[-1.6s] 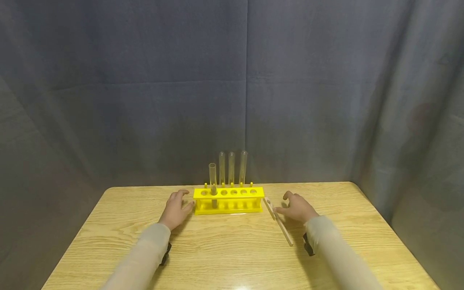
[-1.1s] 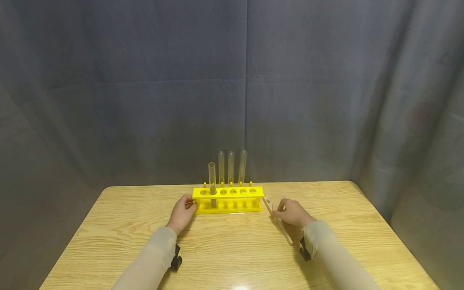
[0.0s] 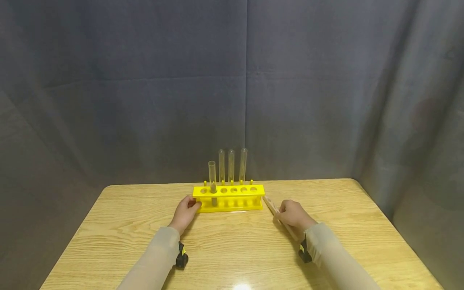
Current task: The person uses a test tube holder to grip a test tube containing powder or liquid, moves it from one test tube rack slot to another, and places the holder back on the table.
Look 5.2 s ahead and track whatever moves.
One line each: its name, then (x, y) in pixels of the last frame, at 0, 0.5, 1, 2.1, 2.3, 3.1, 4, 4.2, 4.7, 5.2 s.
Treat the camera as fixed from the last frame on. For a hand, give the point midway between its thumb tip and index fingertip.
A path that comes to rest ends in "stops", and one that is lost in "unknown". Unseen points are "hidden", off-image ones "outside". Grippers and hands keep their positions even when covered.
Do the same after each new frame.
wooden test tube holder: (279, 218) (279, 217) (274, 209) (290, 195) (290, 191) (284, 183) (275, 174) (273, 173) (267, 169) (265, 167)
right hand: (277, 211) (271, 204) (273, 201) (278, 189) (278, 185) (275, 180) (267, 171) (265, 170) (260, 166) (259, 163)

